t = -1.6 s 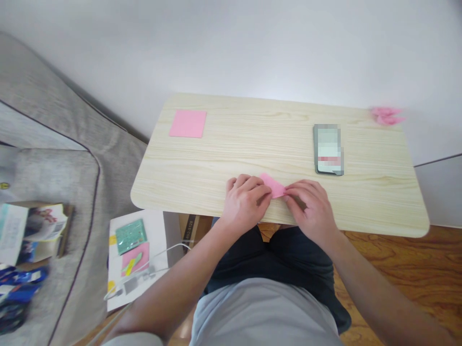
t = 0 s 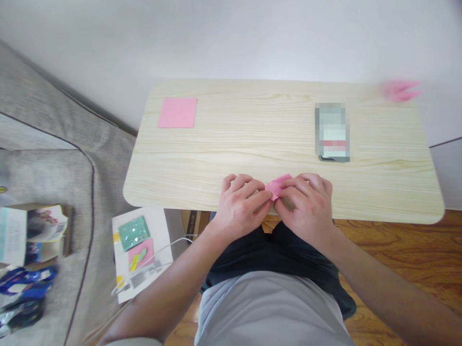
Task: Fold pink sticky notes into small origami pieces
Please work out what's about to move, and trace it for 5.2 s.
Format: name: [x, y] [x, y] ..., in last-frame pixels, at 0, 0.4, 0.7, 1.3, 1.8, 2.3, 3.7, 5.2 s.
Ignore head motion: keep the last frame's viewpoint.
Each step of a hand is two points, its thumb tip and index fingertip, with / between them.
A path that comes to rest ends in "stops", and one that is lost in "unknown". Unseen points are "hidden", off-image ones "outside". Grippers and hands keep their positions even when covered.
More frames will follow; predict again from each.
folded pink sticky note: [277, 185] [271, 186] stops
left hand: [268, 200]/[272, 200] [254, 194]/[258, 196] [258, 197]/[260, 198] [256, 191]/[255, 194] [254, 191]/[253, 194] [254, 191]/[253, 195] [253, 193]/[251, 193] [248, 207]/[257, 198]
right hand: [280, 196]/[279, 199] [281, 196]/[278, 194] [279, 195]/[278, 194] [285, 189]/[288, 188] [285, 187]/[289, 187] [285, 188]/[289, 187] [284, 189]/[290, 187] [262, 218]/[263, 193]

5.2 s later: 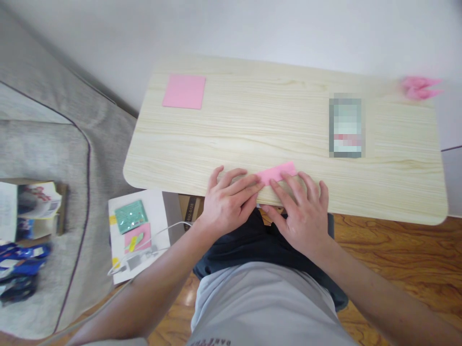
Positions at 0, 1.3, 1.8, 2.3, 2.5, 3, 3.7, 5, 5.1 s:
folded pink sticky note: [276, 174] [274, 177] [273, 178] [277, 174] [282, 174] [285, 174] [285, 169] stops
left hand: [255, 195]/[265, 187] [262, 194]/[265, 178] [263, 190]/[267, 188] [271, 211]/[276, 196] [285, 221]/[296, 207] [270, 179]/[279, 173] [288, 183]/[287, 185] [287, 176]/[283, 181] [288, 176]/[283, 181]
right hand: [268, 207]/[271, 182] [283, 201]/[292, 174] [284, 186]/[277, 186] [292, 185]/[284, 179] [288, 169]/[283, 165] [301, 162]/[292, 163] [299, 184]/[295, 181] [299, 178]/[300, 177] [300, 178]/[299, 176]

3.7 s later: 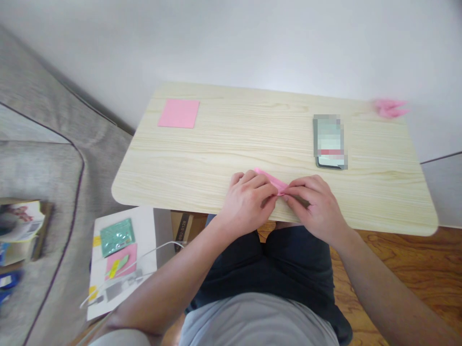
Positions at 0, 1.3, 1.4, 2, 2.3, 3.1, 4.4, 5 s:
right hand: [287, 197]/[283, 194] [288, 191]/[288, 190] [288, 191]/[288, 190] [286, 190]/[287, 188] [287, 189]/[289, 190] [286, 189]/[288, 189] [291, 192]/[288, 188] [279, 213]/[280, 193]

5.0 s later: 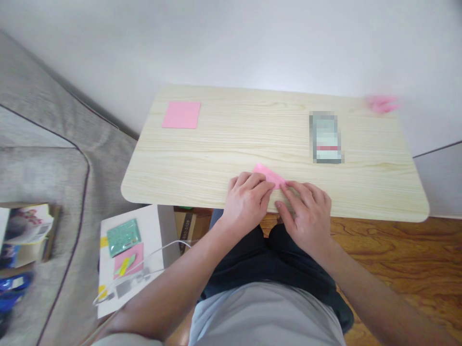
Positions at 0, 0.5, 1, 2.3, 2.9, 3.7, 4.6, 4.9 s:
folded pink sticky note: [270, 176] [269, 182] [265, 184] [270, 182] [269, 181] stops
left hand: [271, 190]/[274, 189] [270, 206]/[276, 193] [263, 211]/[272, 199] [256, 195]/[259, 195] [258, 194]/[258, 195] stops
right hand: [280, 205]/[280, 187] [281, 208]/[285, 187] [282, 190]/[284, 181] [271, 198]/[271, 197] [270, 192]/[271, 192] stops

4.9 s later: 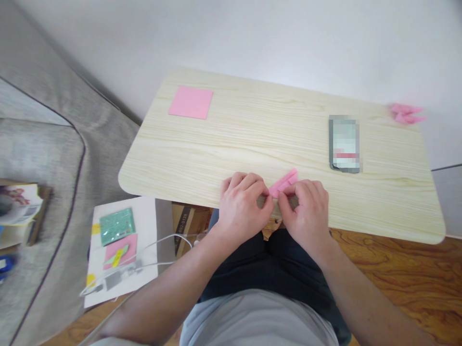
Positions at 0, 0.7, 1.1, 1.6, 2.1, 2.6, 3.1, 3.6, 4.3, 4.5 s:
folded pink sticky note: [283, 183] [284, 183] [284, 183] [287, 183] [287, 184] [287, 186] [290, 188] [286, 184] [275, 192] [278, 197]
left hand: [269, 195]/[268, 198] [274, 195]/[268, 199] [272, 194]/[268, 199] [274, 194]/[279, 192] [273, 195]/[278, 194] [272, 194]/[278, 193] [272, 189]/[278, 180] [274, 193]/[282, 181] [277, 205]/[274, 183] [274, 211]/[272, 199]
right hand: [283, 195]/[286, 199] [283, 194]/[287, 200] [282, 194]/[287, 199] [286, 194]/[287, 191] [292, 196]/[296, 182] [287, 209]/[292, 188] [282, 224]/[296, 196] [290, 193]/[292, 184] [280, 192]/[282, 179] [290, 196]/[288, 193]

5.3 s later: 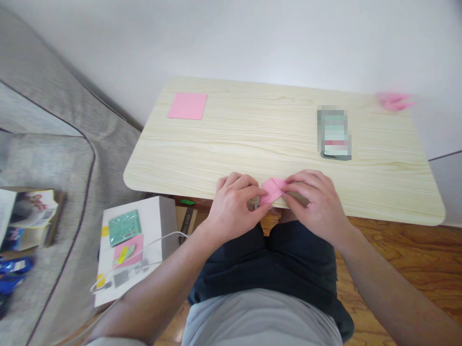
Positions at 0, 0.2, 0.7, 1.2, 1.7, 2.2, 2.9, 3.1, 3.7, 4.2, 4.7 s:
left hand: [269, 203]/[267, 197] [270, 201]/[268, 196] [262, 199]/[270, 197] stops
right hand: [285, 194]/[282, 191] [288, 190]/[284, 188] [275, 207]/[273, 199] [271, 208]/[274, 204] [272, 206]/[273, 203] [270, 206]/[271, 202] [273, 207]/[270, 206] [271, 205]/[270, 204] [270, 204]/[271, 205] [268, 203]/[271, 204] [270, 200]/[272, 202]

